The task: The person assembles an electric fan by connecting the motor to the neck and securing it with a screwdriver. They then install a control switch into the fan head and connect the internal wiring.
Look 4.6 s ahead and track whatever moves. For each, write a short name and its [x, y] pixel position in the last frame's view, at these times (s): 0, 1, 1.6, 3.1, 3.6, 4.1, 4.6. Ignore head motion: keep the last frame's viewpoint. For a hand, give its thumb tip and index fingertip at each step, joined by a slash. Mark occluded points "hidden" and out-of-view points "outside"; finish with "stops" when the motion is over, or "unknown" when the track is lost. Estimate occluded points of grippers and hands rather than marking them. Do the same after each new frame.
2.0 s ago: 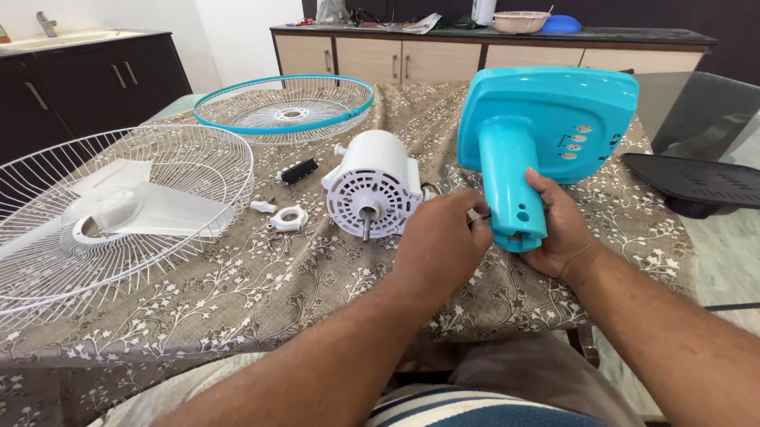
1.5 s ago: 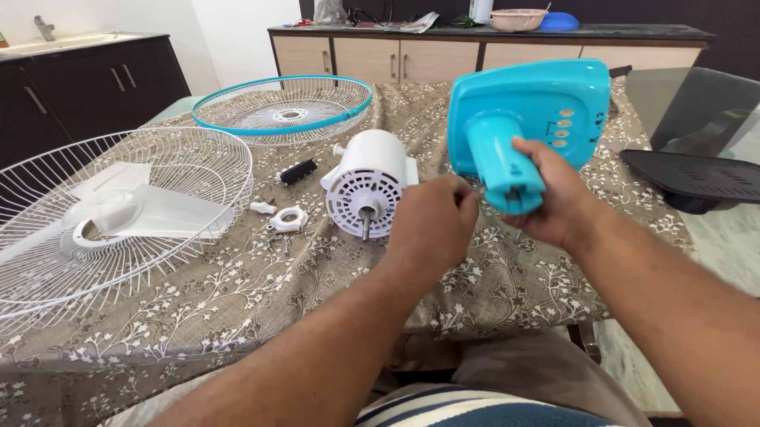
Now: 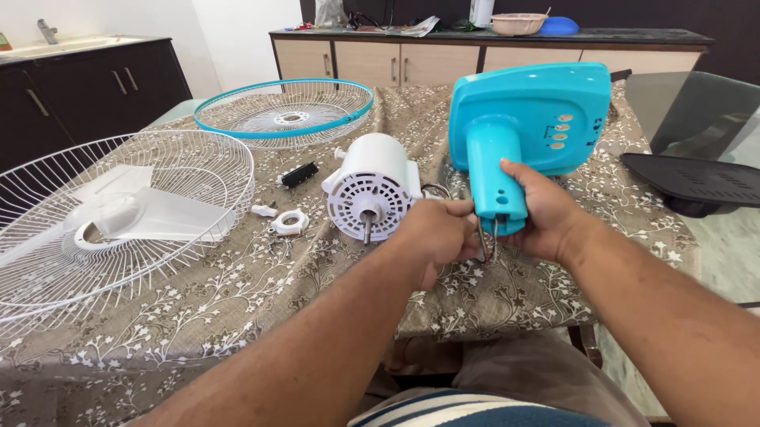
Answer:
bundle of motor wires: [484, 243] [487, 249] [479, 248] [467, 232] [471, 214] stops
left hand: [479, 218]/[483, 209] [480, 226]/[484, 234] [472, 229]/[464, 223] [469, 224]/[472, 219] [473, 223]/[472, 230] [469, 205]/[468, 215] [476, 240]/[469, 214]
right hand: [504, 161]/[479, 183] [514, 208]/[494, 222] [485, 232]/[479, 237] [498, 200]/[495, 206] [506, 199]/[497, 208] [500, 202]/[494, 208] [509, 198]/[502, 206]

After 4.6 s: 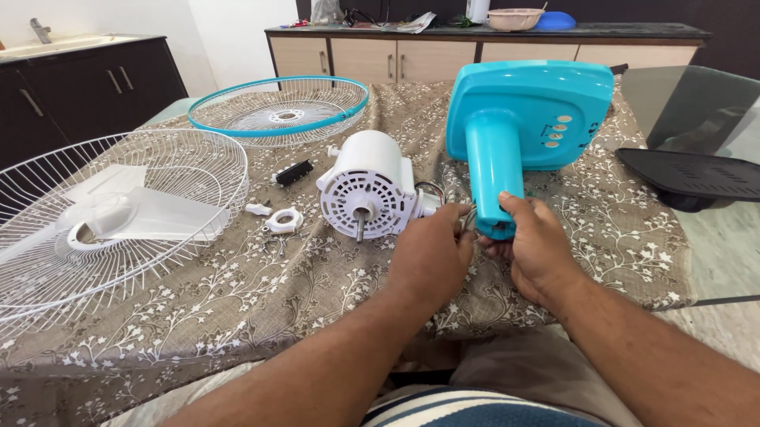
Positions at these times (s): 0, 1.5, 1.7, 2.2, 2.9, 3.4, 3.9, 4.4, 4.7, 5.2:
turquoise fan base with neck: [511, 130] [581, 124] [580, 124] [583, 122] [576, 126] [572, 127] [555, 109] [560, 71] [563, 119] [579, 107]
bundle of motor wires: [465, 217] [454, 220] [466, 229] [464, 209] [457, 201] [465, 213] [446, 203] [429, 194] stops
left hand: [472, 238]/[465, 212] [477, 232]/[448, 179] [472, 259]/[461, 201] [461, 224]/[463, 190] [468, 197]/[461, 190] [475, 239]/[472, 204] [461, 209]/[454, 221] [450, 217]/[454, 215] [449, 220]/[457, 218] [451, 217]/[461, 213]
right hand: [506, 196]/[499, 204] [501, 203]/[498, 193] [501, 203]/[502, 191] [505, 200]/[502, 188] [500, 202]/[501, 189] [499, 202]/[495, 194] [489, 213]/[495, 194] [469, 234]/[496, 190] [468, 242]/[488, 197] [463, 242]/[470, 214]

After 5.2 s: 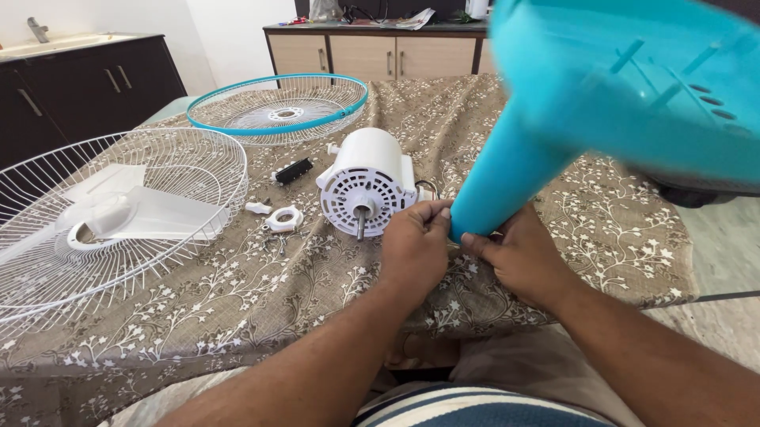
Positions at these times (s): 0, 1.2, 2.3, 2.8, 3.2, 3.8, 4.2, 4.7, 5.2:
turquoise fan base with neck: [576, 101] [589, 135] [571, 133] [566, 123] [581, 128] [575, 130] stops
bundle of motor wires: [429, 189] [480, 205] [477, 206] [454, 197] [435, 189] [478, 206] hidden hidden hidden
left hand: [448, 212]/[459, 209] [472, 214]/[482, 205] [477, 218]/[484, 206] [481, 195]/[478, 196] [481, 221]/[479, 207] [484, 207]/[483, 172] [481, 211]/[487, 203] [479, 209]/[484, 194] [476, 206]/[478, 203]
right hand: [461, 237]/[467, 210] [515, 198]/[506, 194] [512, 198]/[504, 190] [503, 203]/[495, 195] [516, 196]/[506, 192] [516, 195]/[509, 186] [510, 199]/[505, 188] stops

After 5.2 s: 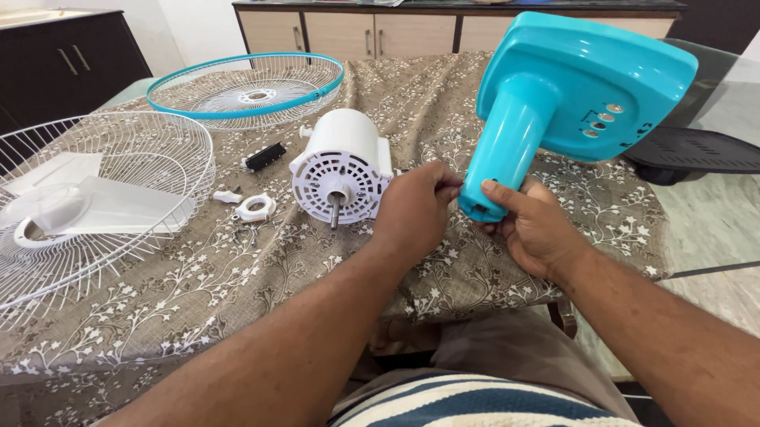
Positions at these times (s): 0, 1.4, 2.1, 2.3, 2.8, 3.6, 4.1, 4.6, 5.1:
turquoise fan base with neck: [551, 106] [605, 98] [602, 84] [608, 97] [578, 117] [591, 131] [596, 140] stops
left hand: [454, 190]/[456, 187] [457, 169]/[460, 180] [461, 176]/[458, 191] [464, 172]/[459, 193] [429, 170]/[431, 180] [432, 183]/[435, 188] [432, 182]/[432, 182] [431, 183]/[431, 183] [437, 187]/[432, 183]
right hand: [489, 183]/[485, 174] [481, 188]/[480, 179] [466, 195]/[481, 173] [460, 199]/[470, 176] [484, 219]/[474, 211] [629, 68]/[641, 42] [628, 80]/[641, 56] [627, 87]/[640, 63] [628, 89]/[641, 68]

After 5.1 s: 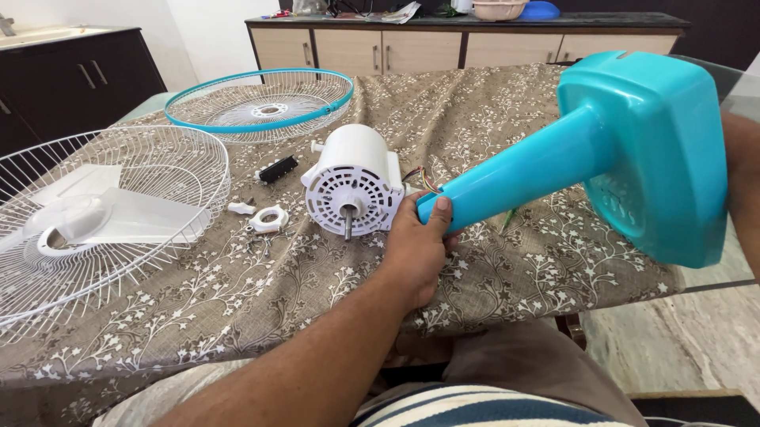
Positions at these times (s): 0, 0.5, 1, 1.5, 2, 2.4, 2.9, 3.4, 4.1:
turquoise fan base with neck: [600, 152] [602, 152] [603, 154] [603, 149] [607, 128] [615, 156] [611, 166] [609, 165] [600, 164]
bundle of motor wires: [423, 177] [422, 177] [419, 180] [409, 169] stops
left hand: [446, 200]/[441, 196] [445, 202]/[439, 195] [442, 202]/[437, 196] [453, 202]/[445, 201] [417, 146]/[429, 161] [418, 147]/[436, 166] [436, 153]/[444, 169] [448, 165]/[439, 177] [467, 181]/[441, 182]
right hand: [635, 105]/[647, 84] [642, 109]/[655, 90] [645, 115]/[657, 98] [646, 120]/[656, 104] [645, 123]/[655, 110] [642, 127]/[648, 115] [637, 131]/[642, 121] [628, 128]/[632, 120] [619, 124]/[622, 119]

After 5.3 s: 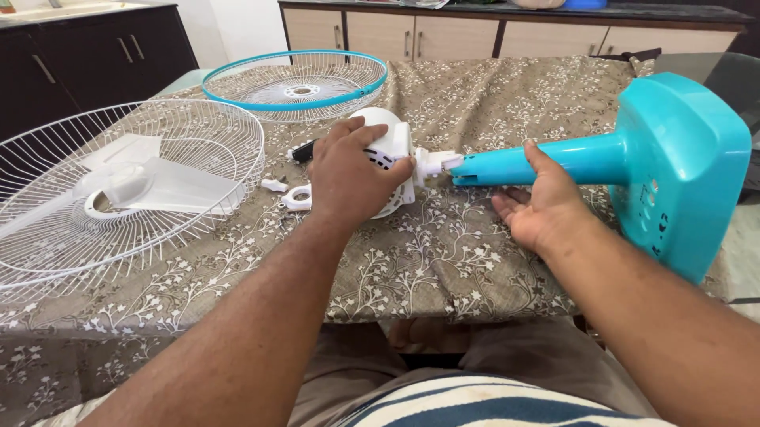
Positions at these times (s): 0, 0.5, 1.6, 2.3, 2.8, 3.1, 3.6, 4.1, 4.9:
turquoise fan base with neck: [635, 164] [629, 155] [644, 148] [631, 128] [607, 96] [608, 100] [608, 120] [615, 127] [629, 144]
white fan motor: [374, 163] [363, 164] [374, 173] [368, 172] [362, 172] [360, 168] [351, 167] [353, 168] [368, 173]
bundle of motor wires: [454, 149] [454, 149] [439, 135] [430, 126] [412, 125] [414, 126] [418, 127] hidden hidden
left hand: [407, 168]/[378, 136] [384, 136]/[353, 100] [403, 147]/[441, 125] [416, 144]/[423, 141] [411, 148]/[415, 121] [415, 135]/[413, 106] [419, 156]/[413, 123] [414, 160]/[411, 132] [430, 173]/[422, 160]
right hand: [532, 142]/[519, 159] [548, 144]/[520, 150] [567, 129]/[522, 137] [540, 111]/[513, 123] [510, 96]/[496, 107] [512, 95]/[496, 109] [524, 104]/[500, 126] [522, 112]/[501, 132] [540, 131]/[511, 144]

